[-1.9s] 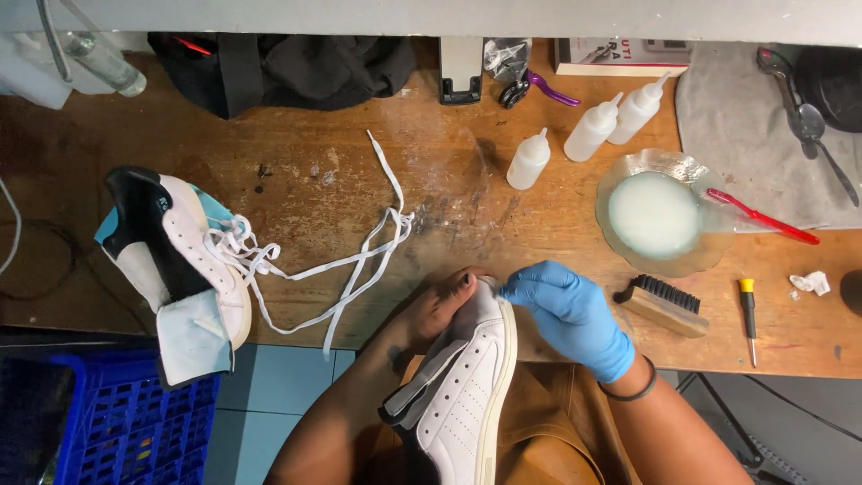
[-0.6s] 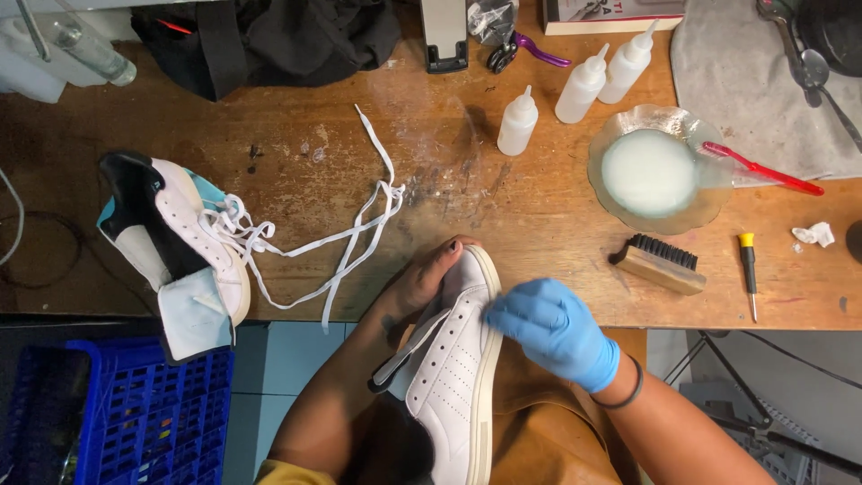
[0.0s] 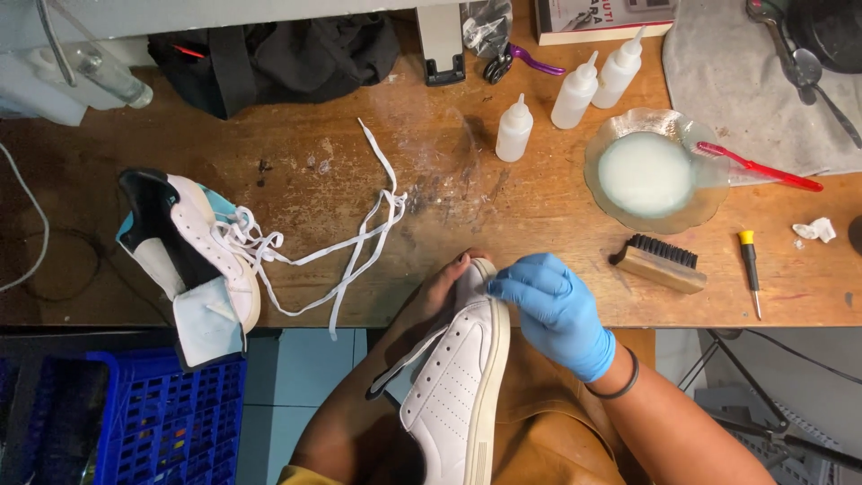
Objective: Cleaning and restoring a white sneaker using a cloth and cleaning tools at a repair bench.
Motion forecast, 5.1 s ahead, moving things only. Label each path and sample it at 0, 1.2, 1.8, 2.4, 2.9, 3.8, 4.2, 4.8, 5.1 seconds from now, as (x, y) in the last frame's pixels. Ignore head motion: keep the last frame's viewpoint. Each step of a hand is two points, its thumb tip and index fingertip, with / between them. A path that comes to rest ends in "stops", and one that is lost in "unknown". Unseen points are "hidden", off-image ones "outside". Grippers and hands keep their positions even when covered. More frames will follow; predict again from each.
small white cleaning wad: (486, 286) (494, 272) (495, 285) (490, 274) (484, 363) (509, 322) (505, 348) (496, 366) (492, 347)
left hand: (468, 254)/(496, 259) (483, 259)/(500, 264) (478, 260)/(499, 267) (470, 265)/(495, 269) (478, 260)/(502, 279) (484, 261)/(512, 269) (482, 261)/(506, 276) (475, 255)/(489, 287) (477, 255)/(499, 276)
right hand: (522, 293)/(490, 301) (522, 277)/(501, 285) (510, 269)/(495, 286) (512, 275)/(497, 290) (516, 350)/(497, 347) (535, 341)/(509, 339) (519, 359)/(502, 359) (525, 351)/(507, 347) (526, 330)/(505, 330)

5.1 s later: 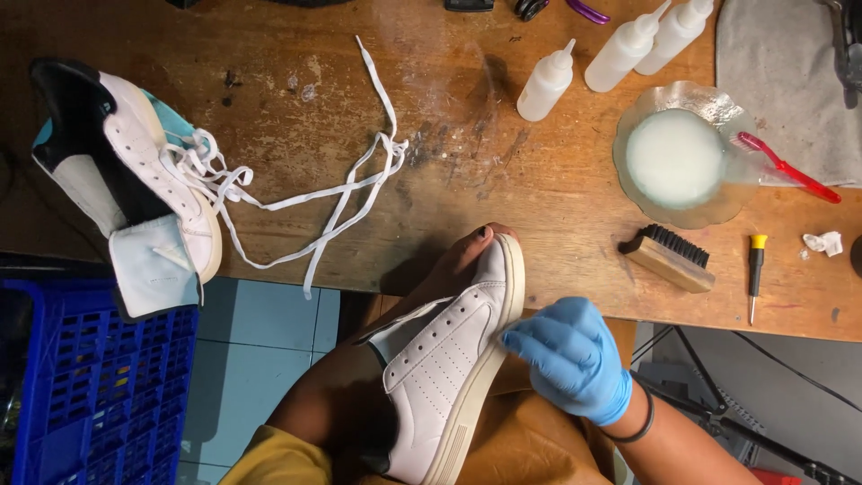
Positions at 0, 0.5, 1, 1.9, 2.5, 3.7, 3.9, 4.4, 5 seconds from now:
white unlaced sneaker: (450, 361) (456, 365) (448, 370) (454, 369) (444, 366) (453, 359) (454, 357) (453, 353) (462, 348)
small white cleaning wad: (501, 338) (503, 335) (489, 353) (498, 342) (485, 366) (511, 293) (511, 292) (473, 386) (477, 409)
left hand: (491, 229)/(510, 255) (483, 241)/(499, 243) (463, 232)/(486, 245) (467, 236)/(485, 244) (455, 236)/(480, 239) (430, 278)/(447, 257) (372, 375)/(387, 366) (430, 433)/(378, 446) (430, 407)/(389, 443)
right hand: (541, 324)/(518, 322) (518, 350)/(500, 350) (516, 362)/(492, 360) (523, 351)/(496, 351) (523, 367)/(494, 361) (516, 298)/(514, 295) (521, 296)/(518, 291) (498, 375)/(486, 367) (521, 399)/(490, 397)

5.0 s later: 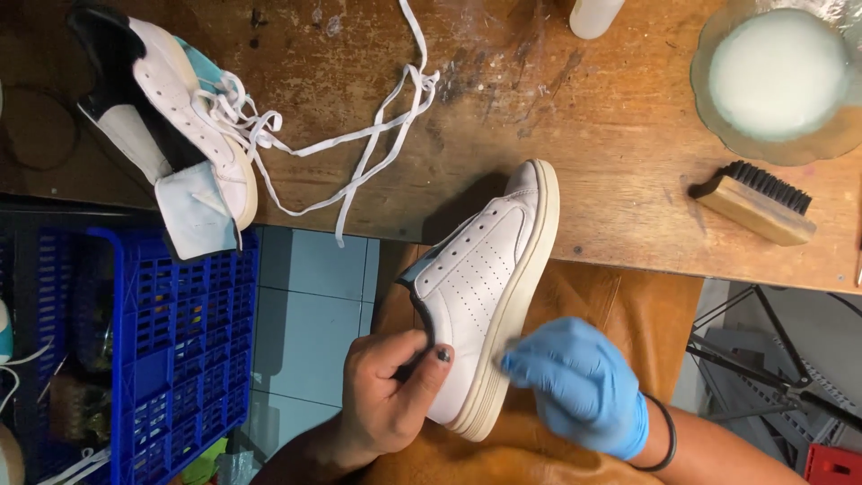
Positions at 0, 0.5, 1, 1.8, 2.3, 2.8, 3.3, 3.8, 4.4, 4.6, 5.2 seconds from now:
white unlaced sneaker: (483, 296) (481, 271) (488, 281) (492, 281) (479, 275) (497, 275) (508, 269) (516, 261) (502, 229) (504, 235) (499, 256)
small white cleaning wad: (500, 361) (516, 316) (504, 377) (501, 390) (495, 312) (508, 305) (527, 292) (522, 328) (521, 337) (555, 324) (571, 340)
left hand: (445, 355)/(404, 388) (450, 325)/(413, 364) (456, 314)/(424, 356) (454, 307)/(441, 346) (423, 293)/(418, 330) (454, 314)/(413, 346) (484, 315)/(438, 350) (504, 308)/(451, 346) (520, 283)/(467, 318) (526, 298)/(477, 286) (565, 311)/(547, 239)
right hand: (549, 354)/(514, 349) (551, 353)/(517, 346) (543, 382)/(512, 378) (523, 386)/(509, 384) (536, 302)/(508, 302) (557, 293)/(517, 303) (554, 321)/(517, 331) (575, 354)/(520, 351) (559, 361)/(518, 351) (576, 336)/(553, 331) (620, 332)/(591, 332)

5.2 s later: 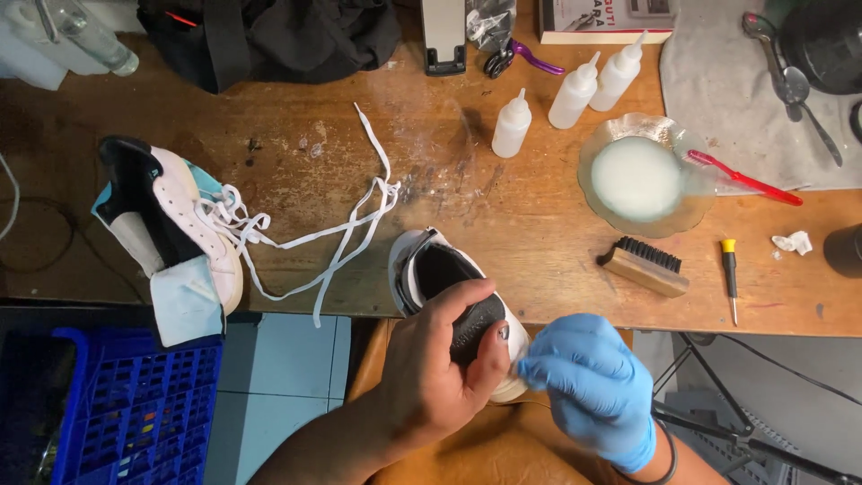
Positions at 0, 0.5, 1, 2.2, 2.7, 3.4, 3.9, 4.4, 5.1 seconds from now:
white unlaced sneaker: (451, 299) (459, 302) (459, 301) (455, 319) (462, 328) (483, 312) (503, 300) (482, 340) (459, 340)
small white cleaning wad: (516, 369) (512, 385) (509, 383) (500, 389) (514, 339) (523, 387) (515, 387) (519, 397) (485, 381)
left hand: (501, 335)/(481, 284) (508, 333)/(496, 289) (504, 332)/(494, 290) (476, 349)/(463, 323) (450, 355)/(436, 336) (472, 315)/(463, 303) (491, 291)/(482, 278) (421, 354)/(409, 347) (399, 391)/(392, 383)
right hand: (550, 358)/(529, 360) (540, 383)/(524, 381) (531, 398)/(520, 391) (539, 385)/(518, 382) (529, 354)/(523, 353) (541, 411)/(545, 406) (536, 390)/(549, 400) (535, 388)/(535, 390) (499, 408)/(491, 406)

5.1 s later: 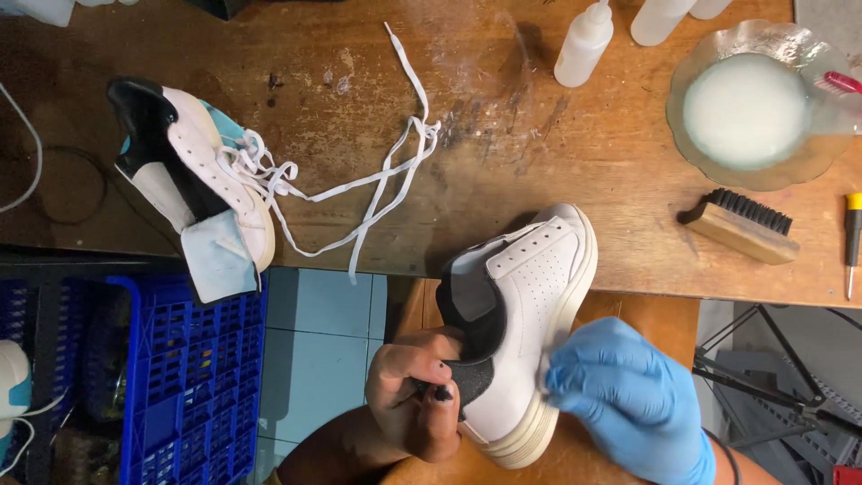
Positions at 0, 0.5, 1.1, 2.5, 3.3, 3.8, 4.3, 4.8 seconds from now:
white unlaced sneaker: (519, 331) (545, 343) (578, 330) (579, 326) (523, 338) (522, 338) (524, 334) (521, 347)
small white cleaning wad: (544, 372) (580, 379) (602, 448) (573, 434) (531, 389) (532, 337) (517, 433) (520, 385)
left hand: (446, 388)/(438, 376) (504, 395)/(505, 378) (555, 389)/(566, 366) (548, 385)/(560, 357) (460, 391)/(457, 380) (466, 400)/(464, 381) (477, 395)/(491, 369) (461, 422)/(486, 367)
right hand: (560, 405)/(551, 402) (595, 424)/(582, 410) outside/(608, 446) (632, 474)/(591, 434) (552, 393)/(539, 384) (540, 359)/(532, 362) (561, 441)/(534, 431) (557, 394)/(526, 392)

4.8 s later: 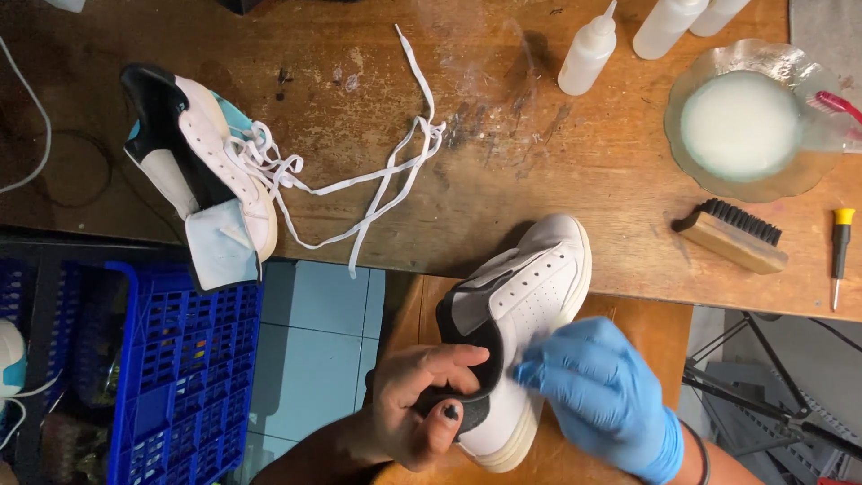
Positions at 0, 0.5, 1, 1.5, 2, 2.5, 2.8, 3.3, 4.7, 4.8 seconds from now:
small white cleaning wad: (512, 373) (499, 402) (504, 377) (497, 370) (496, 393) (505, 418) (498, 400) (491, 364) (542, 292) (543, 287)
left hand: (454, 404)/(480, 354) (467, 429)/(484, 371) (468, 429)/(486, 366) (462, 432)/(482, 332) (465, 432)/(482, 322) (459, 435)/(474, 326) (464, 388)/(453, 358) (473, 378)/(464, 363) (480, 400)/(447, 394) (481, 404)/(455, 397)
right hand: (547, 383)/(518, 380) (534, 406)/(509, 396) (537, 394)/(507, 385) (534, 388)/(502, 376) (539, 400)/(505, 384) (540, 425)/(508, 413) (519, 409)/(499, 399) (517, 387)/(498, 369) (540, 309)/(542, 299) (543, 304)/(545, 294)

